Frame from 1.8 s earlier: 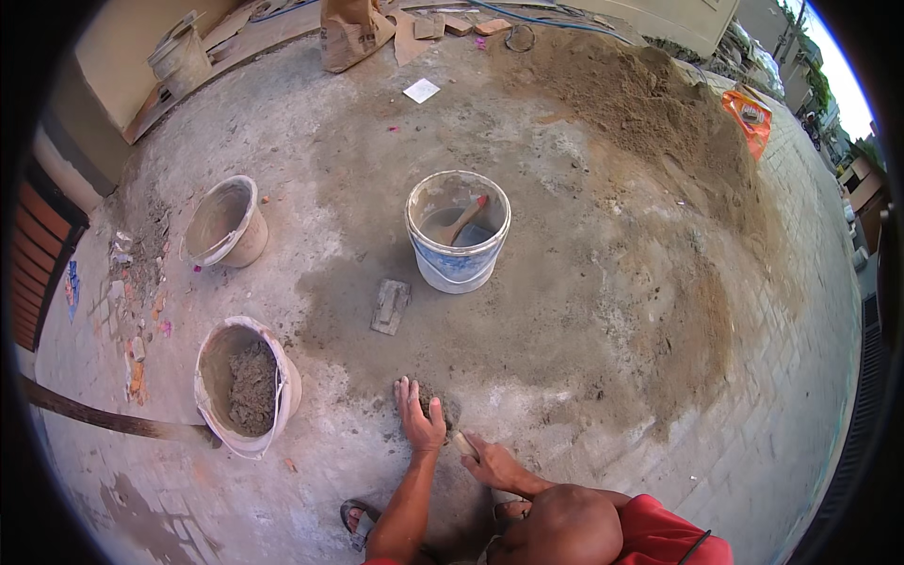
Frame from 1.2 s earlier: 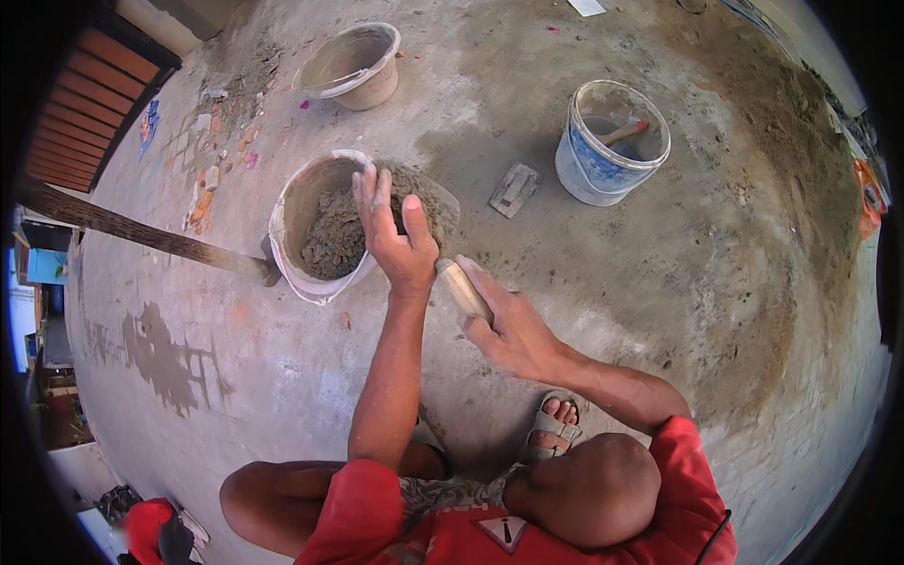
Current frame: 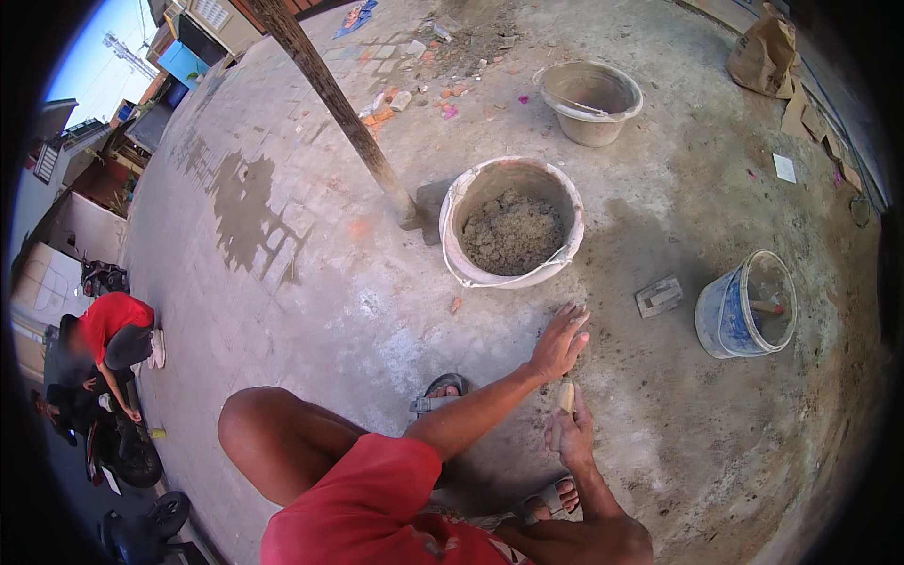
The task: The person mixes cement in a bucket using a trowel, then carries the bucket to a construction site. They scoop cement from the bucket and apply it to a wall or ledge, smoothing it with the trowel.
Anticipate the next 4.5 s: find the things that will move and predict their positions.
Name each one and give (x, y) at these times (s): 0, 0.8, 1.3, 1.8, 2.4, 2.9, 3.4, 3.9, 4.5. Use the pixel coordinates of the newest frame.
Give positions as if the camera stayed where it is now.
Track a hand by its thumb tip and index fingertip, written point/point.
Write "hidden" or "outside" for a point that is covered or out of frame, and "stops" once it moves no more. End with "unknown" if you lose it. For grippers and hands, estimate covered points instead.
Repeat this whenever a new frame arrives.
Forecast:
wooden-handled trowel: (568, 379) (524, 192) (588, 329) stops
pinkish-white bucket of cement: (511, 223) (512, 224) (505, 236) (561, 291) (576, 287) stops
blue and white water bucket: (746, 307) (746, 307) (746, 307) (749, 309) (717, 254) (665, 240) (647, 243) (640, 230) (634, 229)
left hand: (589, 334)/(588, 308) (460, 224)/(447, 180) (459, 259)/(465, 253) (506, 308)/(511, 297) (519, 300)/(522, 296) (524, 300)/(525, 295) stops
right hand: (559, 412)/(571, 386) (554, 217)/(553, 219) (647, 253)/(663, 207) (774, 339)/(780, 322) (780, 243)/(763, 185) (727, 209)/(685, 156) (713, 207)/(667, 157) (706, 189)/(664, 144) (703, 194)/(658, 149)

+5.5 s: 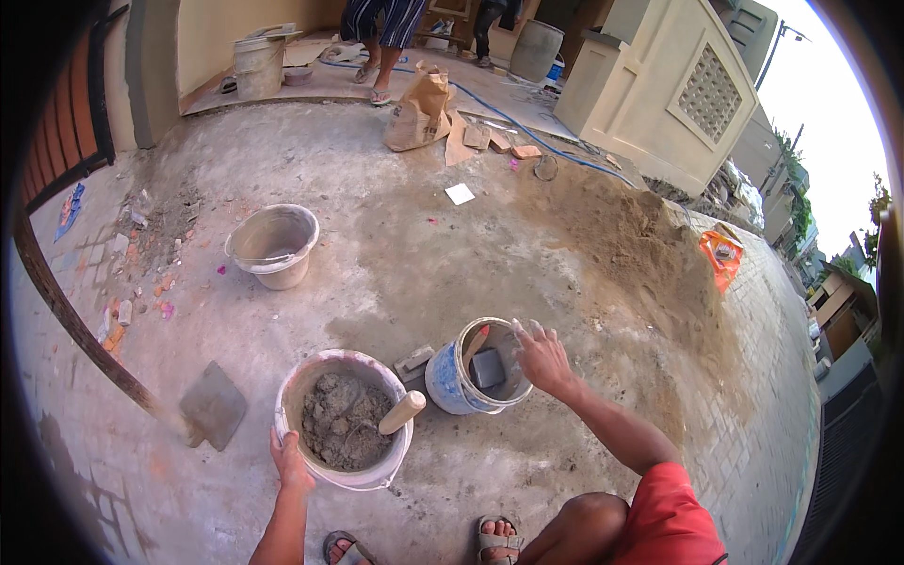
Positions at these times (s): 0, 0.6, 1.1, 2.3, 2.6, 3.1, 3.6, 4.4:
wooden-handled trowel: (388, 422) (362, 437) (362, 419) (347, 416) (361, 441) (363, 445) (358, 380) (345, 438)
left hand: (294, 430)/(282, 416) (310, 435)/(297, 420) (315, 435)/(305, 419) (309, 440)/(297, 421) (308, 439)/(298, 421) (309, 437)/(302, 418) (312, 437)/(304, 419) (320, 431)/(309, 414)
right hand: (518, 356)/(516, 323) (396, 433)/(386, 432) (410, 431)/(399, 417) (376, 434)/(377, 427) (397, 460)/(386, 445) (407, 448)/(402, 444) (405, 394)/(406, 389) (385, 447)/(382, 433)

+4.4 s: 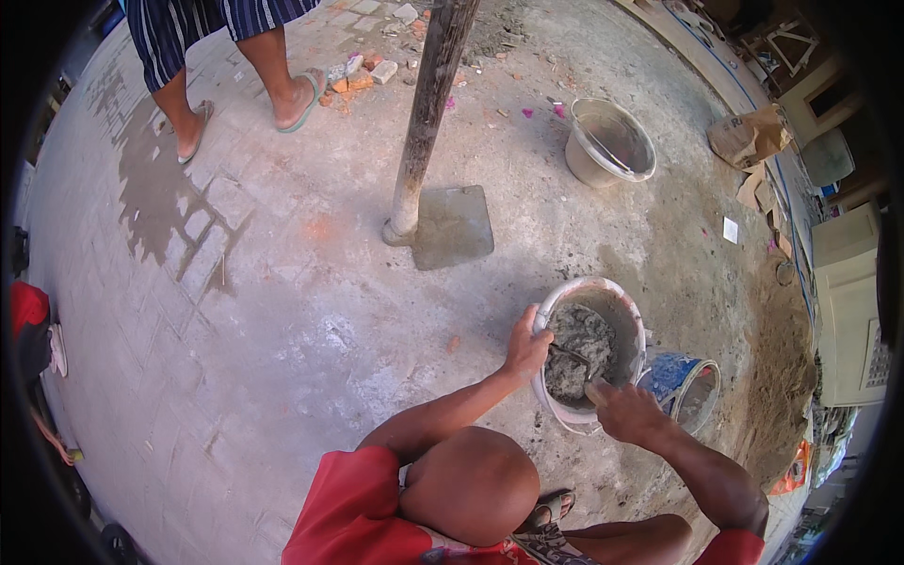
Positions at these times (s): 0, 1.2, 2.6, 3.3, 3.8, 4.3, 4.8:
wooden-handled trowel: (583, 367) (592, 360) (589, 373) (595, 347) (610, 361) (594, 380) (608, 371)
pinkish-white bucket of cement: (589, 350) (581, 349) (581, 358) (571, 350) (574, 353) (586, 357) (595, 351)
left hand: (546, 333)/(544, 309) (538, 331)/(539, 309) (535, 338)/(533, 325) (527, 326)/(503, 304) (530, 335)/(520, 309) (548, 339)/(552, 307) (568, 324)/(565, 291)
right hand: (613, 403)/(610, 386) (605, 403)/(601, 381) (600, 420)/(600, 392) (616, 381)/(614, 370) (636, 371)/(635, 365) (608, 425)/(608, 398) (623, 399)/(630, 384)

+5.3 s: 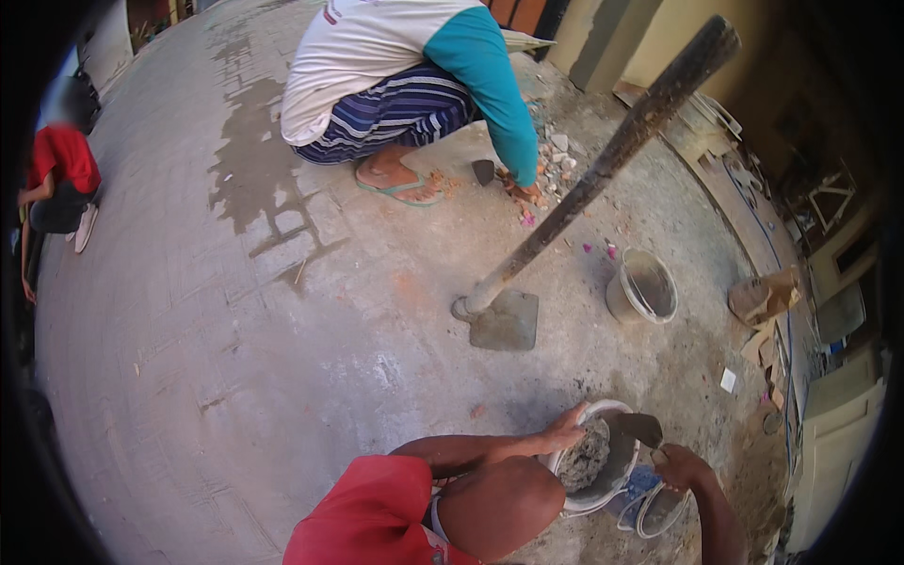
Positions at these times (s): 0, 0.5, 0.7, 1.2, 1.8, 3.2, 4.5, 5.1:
wooden-handled trowel: (647, 436) (588, 461) (611, 460) (584, 462) (602, 454) (623, 459) (597, 511) (562, 505)
left hand: (580, 431)/(585, 404) (583, 419)/(584, 408) (583, 421)/(587, 408) (570, 430)/(578, 412) (583, 429)/(588, 405) (580, 437)/(584, 412) (566, 456)/(581, 433) (545, 438)/(557, 418)
right hand: (650, 473)/(655, 467) (598, 492)/(601, 486) (614, 496)/(613, 488) (599, 473)/(604, 466) (605, 468)/(612, 462) (626, 469)/(634, 467) (589, 523)/(591, 522) (552, 503)/(555, 504)

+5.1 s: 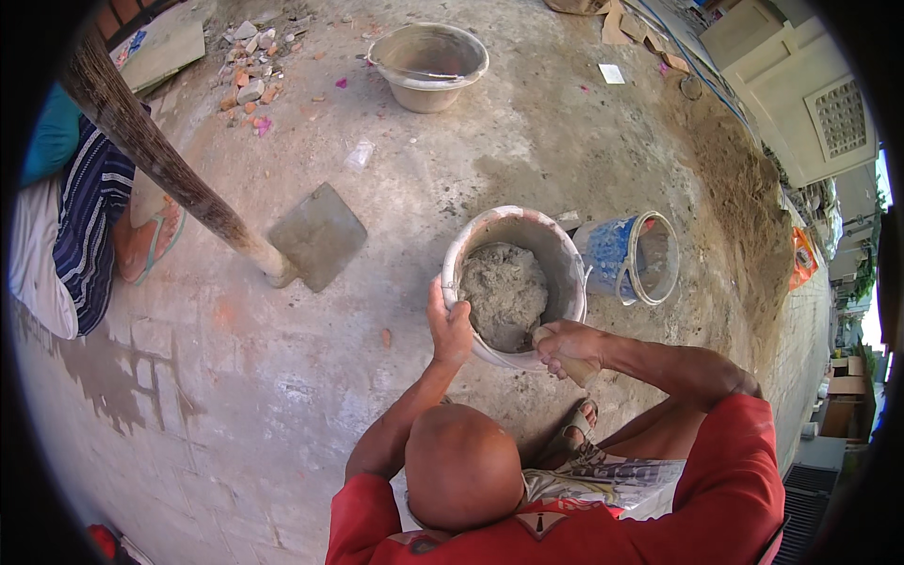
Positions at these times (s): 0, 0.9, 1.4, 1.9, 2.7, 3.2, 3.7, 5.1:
wooden-handled trowel: (548, 347) (535, 285) (537, 270) (538, 245) (562, 295) (551, 292) (570, 230) (575, 245)
pinkish-white bucket of cement: (514, 287) (509, 284) (508, 285) (515, 284) (534, 283) (533, 277) (533, 280) (539, 291)
left hand: (464, 306)/(457, 274) (456, 302)/(448, 269) (457, 300)/(449, 268) (463, 297)/(455, 263) (492, 278)/(480, 244) (492, 271)/(478, 239) (494, 276)/(477, 244) (486, 295)/(485, 262)
right hand: (536, 356)/(540, 352) (561, 297)/(557, 286) (579, 298)/(579, 286) (564, 273)/(566, 271) (576, 303)/(571, 290) (580, 309)/(583, 290) (609, 280)/(608, 265) (596, 282)/(601, 282)

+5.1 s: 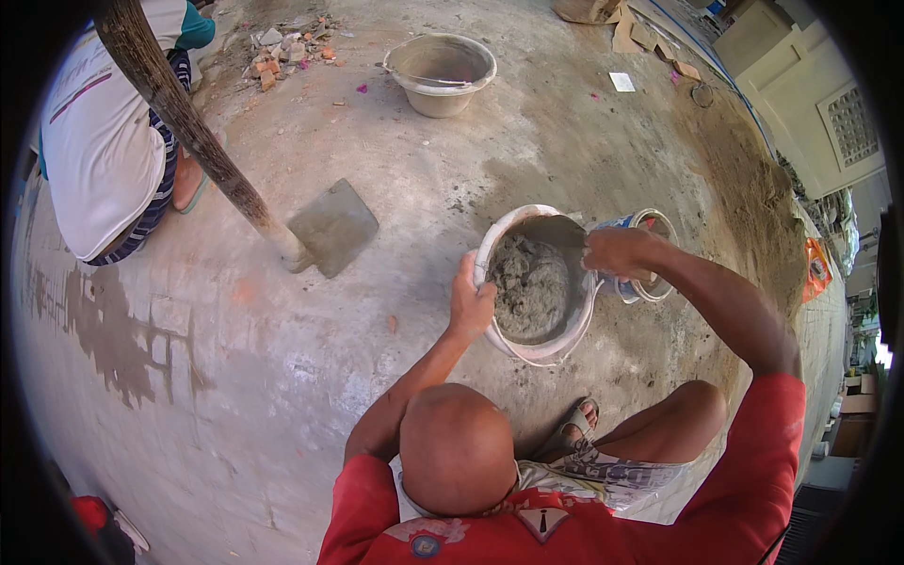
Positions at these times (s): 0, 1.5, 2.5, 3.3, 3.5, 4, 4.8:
wooden-handled trowel: (572, 239) (581, 326) (536, 323) (534, 278) (537, 263) (546, 287) (540, 265)
left hand: (486, 285)/(486, 254) (501, 301)/(492, 274) (468, 291)/(465, 261) (470, 282)/(467, 256) (470, 281)/(466, 255) (487, 287)/(482, 259) (476, 270)/(477, 243)
right hand: (592, 275)/(599, 276) (570, 342)/(577, 340) (530, 320)/(531, 322) (574, 310)/(573, 305) (570, 295)/(568, 291) (565, 305)/(567, 299) (570, 280)/(567, 273)

